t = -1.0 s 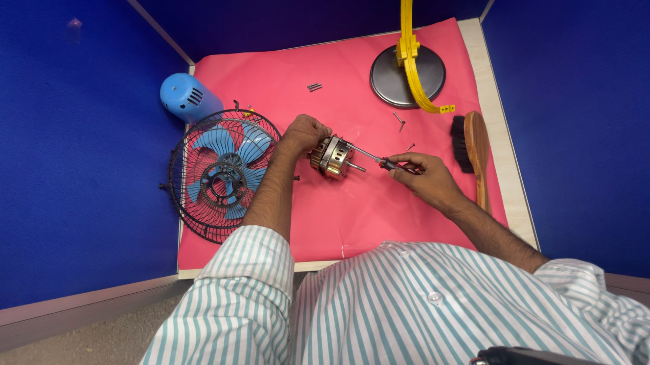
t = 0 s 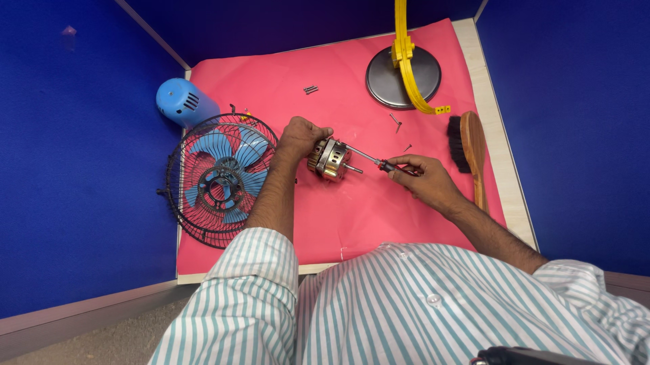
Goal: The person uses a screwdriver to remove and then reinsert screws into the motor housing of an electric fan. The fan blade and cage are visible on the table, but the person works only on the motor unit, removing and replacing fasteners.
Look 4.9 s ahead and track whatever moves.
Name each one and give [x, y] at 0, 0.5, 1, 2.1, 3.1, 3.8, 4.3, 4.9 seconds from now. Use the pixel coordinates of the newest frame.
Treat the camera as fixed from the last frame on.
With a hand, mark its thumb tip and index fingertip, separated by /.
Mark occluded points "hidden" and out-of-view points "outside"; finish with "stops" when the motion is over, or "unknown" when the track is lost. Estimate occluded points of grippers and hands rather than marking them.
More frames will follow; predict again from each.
right hand: [391, 175]/[386, 166] [393, 174]/[390, 167] [399, 186]/[402, 172] [390, 174]/[384, 169] [382, 181]/[389, 166] [394, 172]/[397, 172] [390, 177]/[396, 168] [386, 180]/[394, 163]

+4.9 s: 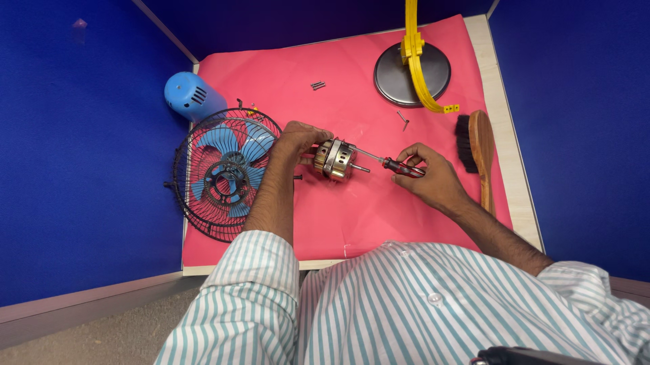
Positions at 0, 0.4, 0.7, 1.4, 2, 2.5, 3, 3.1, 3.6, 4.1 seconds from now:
screwdriver with red and black handle: [388, 163] [387, 164] [387, 162] [390, 166] [388, 166] [390, 168] [403, 173] [405, 174] [409, 176] [402, 178]
left hand: [330, 136]/[327, 136] [330, 136]/[327, 138] [330, 137]/[329, 139] [328, 139]/[328, 140] [328, 148]/[327, 140] [330, 149]/[330, 136] [328, 148]/[333, 145] [329, 147]/[331, 145] stops
right hand: [392, 180]/[401, 163] [395, 166]/[395, 174] [391, 174]/[398, 165] [397, 183]/[394, 164] [397, 169]/[395, 168] [397, 171]/[395, 168] [411, 187]/[410, 168] [414, 190]/[411, 171] [412, 187]/[417, 174] [407, 192]/[413, 180]

